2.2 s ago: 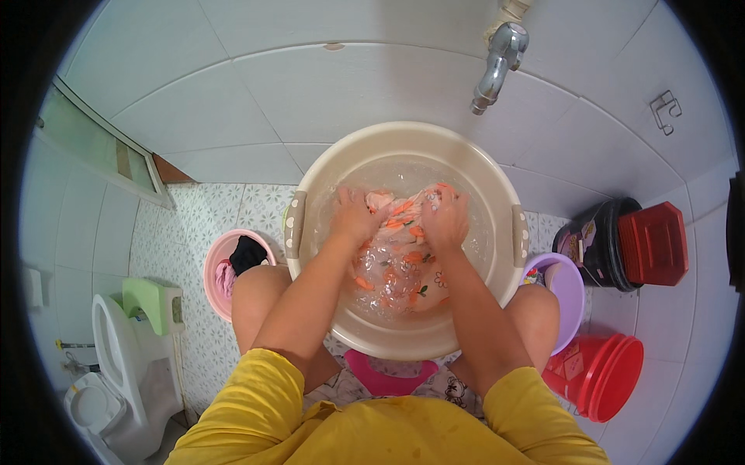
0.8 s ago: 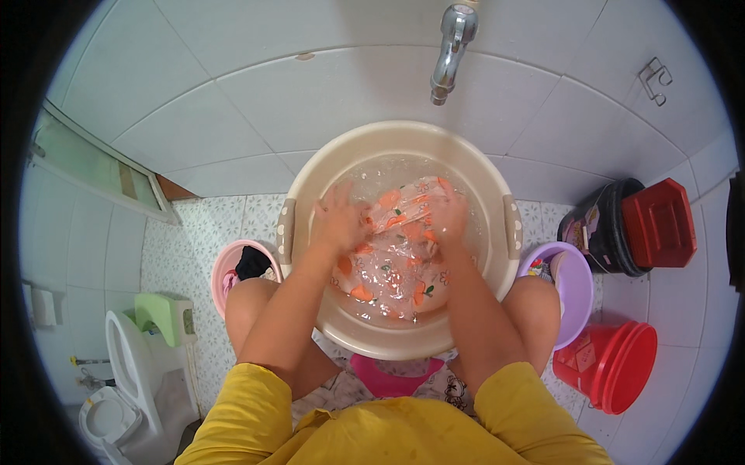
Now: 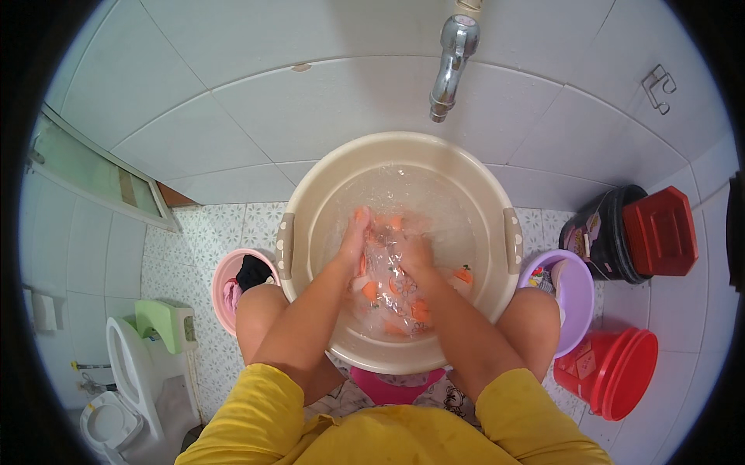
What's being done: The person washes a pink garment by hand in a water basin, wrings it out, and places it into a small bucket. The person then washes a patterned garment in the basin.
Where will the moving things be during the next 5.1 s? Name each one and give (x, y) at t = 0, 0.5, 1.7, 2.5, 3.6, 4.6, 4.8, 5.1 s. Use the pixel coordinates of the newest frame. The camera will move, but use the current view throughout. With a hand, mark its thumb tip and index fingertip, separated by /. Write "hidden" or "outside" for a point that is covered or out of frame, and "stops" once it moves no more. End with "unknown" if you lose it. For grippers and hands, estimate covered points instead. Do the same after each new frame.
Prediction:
pink garment with orange fruit print: (393, 274) (397, 269) (384, 271) (393, 261) (370, 263) (386, 277) (397, 264) (392, 252)
left hand: (368, 211)/(376, 218) (377, 216)/(391, 219) (360, 201)/(383, 212) (373, 215)/(366, 216) (369, 209)/(391, 213) (375, 263)/(384, 238) (371, 236)/(369, 212) (362, 238)/(347, 203)
right hand: (397, 234)/(407, 232) (373, 232)/(379, 227) (383, 227)/(387, 215) (414, 212)/(426, 207) (347, 241)/(353, 232) (411, 233)/(417, 218) (416, 230)/(416, 226) (437, 205)/(436, 206)

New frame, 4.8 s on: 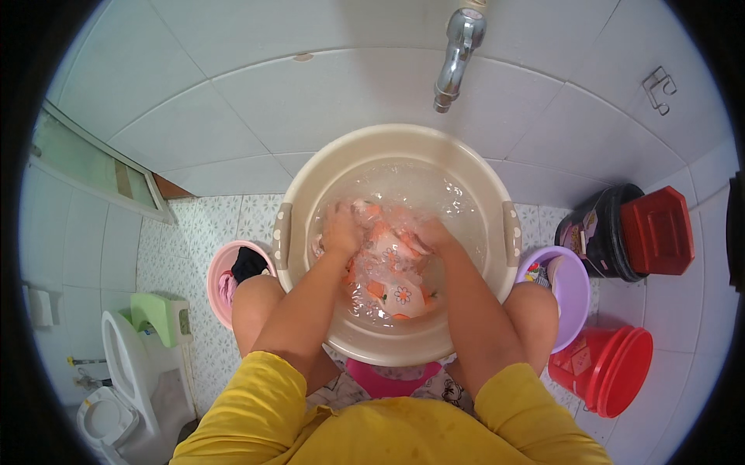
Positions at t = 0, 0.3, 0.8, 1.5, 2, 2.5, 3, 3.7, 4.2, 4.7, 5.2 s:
left hand: (361, 230)/(359, 206) (353, 232)/(337, 197) (371, 248)/(371, 219) (374, 231)/(368, 214) (361, 222)/(353, 200) (357, 202)/(378, 202) (372, 222)/(359, 192) (354, 200)/(375, 210) (375, 221)/(355, 190) (378, 276)/(378, 233) (370, 224)/(364, 223)
right hand: (406, 224)/(406, 220) (427, 198)/(426, 199) (414, 214)/(413, 214) (425, 221)/(427, 212) (417, 226)/(424, 213) (338, 245)/(344, 233) (408, 209)/(424, 190) (337, 237)/(340, 232) (429, 200)/(438, 188) (397, 250)/(400, 221) (390, 216)/(400, 195)

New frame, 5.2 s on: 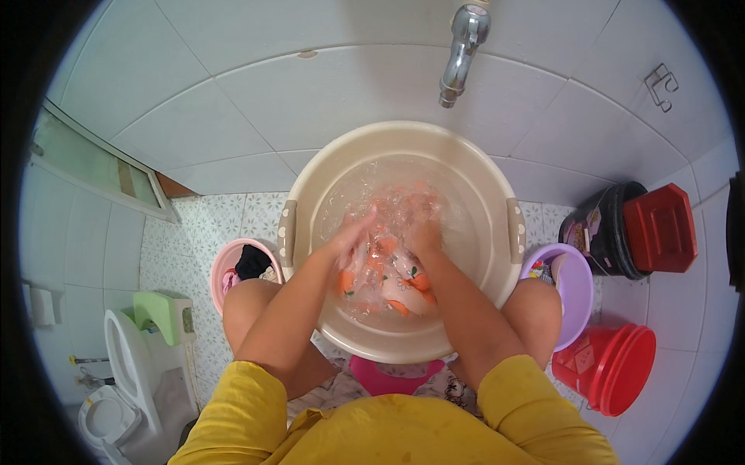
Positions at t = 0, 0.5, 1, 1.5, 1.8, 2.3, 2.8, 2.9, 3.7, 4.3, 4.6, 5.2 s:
pink garment with orange fruit print: (390, 253) (393, 254) (394, 239) (395, 246) (401, 241) (396, 236) (393, 221) (396, 209) (394, 223) (394, 219) (390, 218) (390, 229)
left hand: (380, 220)/(374, 219) (384, 211)/(396, 218) (349, 219)/(334, 200) (373, 255)/(359, 248) (390, 226)/(381, 215) (373, 237)/(368, 228) (339, 212)/(343, 198) (327, 193)/(336, 180) (383, 251)/(383, 197) (377, 215)/(360, 188) (372, 200)/(379, 207) (383, 196)/(400, 200)
right hand: (400, 212)/(411, 192) (371, 209)/(375, 210) (439, 194)/(449, 181) (422, 224)/(418, 227) (434, 218)/(453, 199) (418, 239)/(421, 225) (450, 194)/(450, 202) (454, 165)/(447, 177) (407, 238)/(418, 185) (416, 219)/(439, 199) (396, 221)/(415, 204) (380, 204)/(387, 202)

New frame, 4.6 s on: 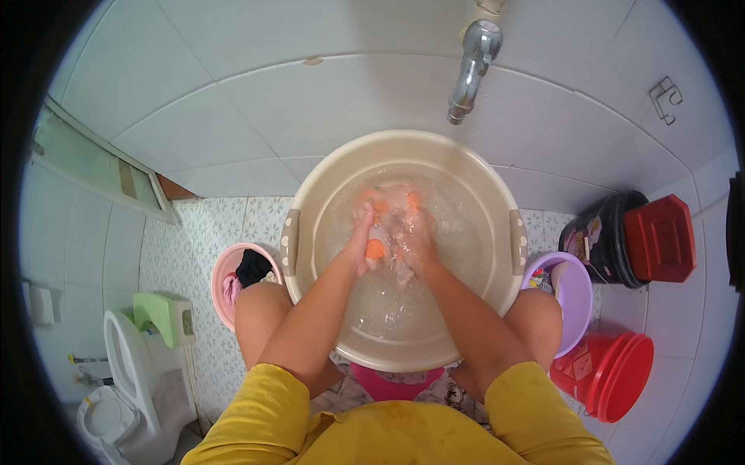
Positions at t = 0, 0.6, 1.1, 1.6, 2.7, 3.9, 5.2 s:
pink garment with orange fruit print: (391, 226) (391, 237) (399, 221) (390, 229) (398, 236) (371, 217) (386, 217)
left hand: (373, 207)/(379, 214) (384, 204)/(401, 208) (391, 247)/(388, 199) (406, 267)/(405, 221) (394, 208)/(389, 213) (362, 197)/(387, 200) (365, 199)/(377, 203)
right hand: (397, 229)/(416, 211) (381, 213)/(388, 210) (419, 202)/(419, 178) (410, 224)/(415, 202) (421, 197)/(428, 196) (356, 231)/(365, 213) (397, 221)/(411, 208)

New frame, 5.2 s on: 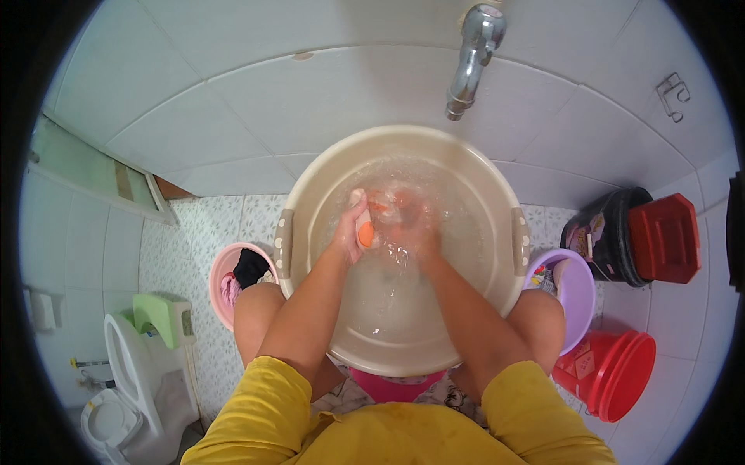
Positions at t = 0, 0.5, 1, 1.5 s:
pink garment with orange fruit print: (384, 215) (397, 233) (407, 235) (397, 235)
left hand: (362, 197)/(375, 201) (390, 212)/(397, 217) (398, 240)/(397, 209) (379, 232)/(384, 210)
right hand: (396, 220)/(410, 205) (403, 199)/(413, 194) (420, 211)/(432, 189) (411, 218)/(432, 202)

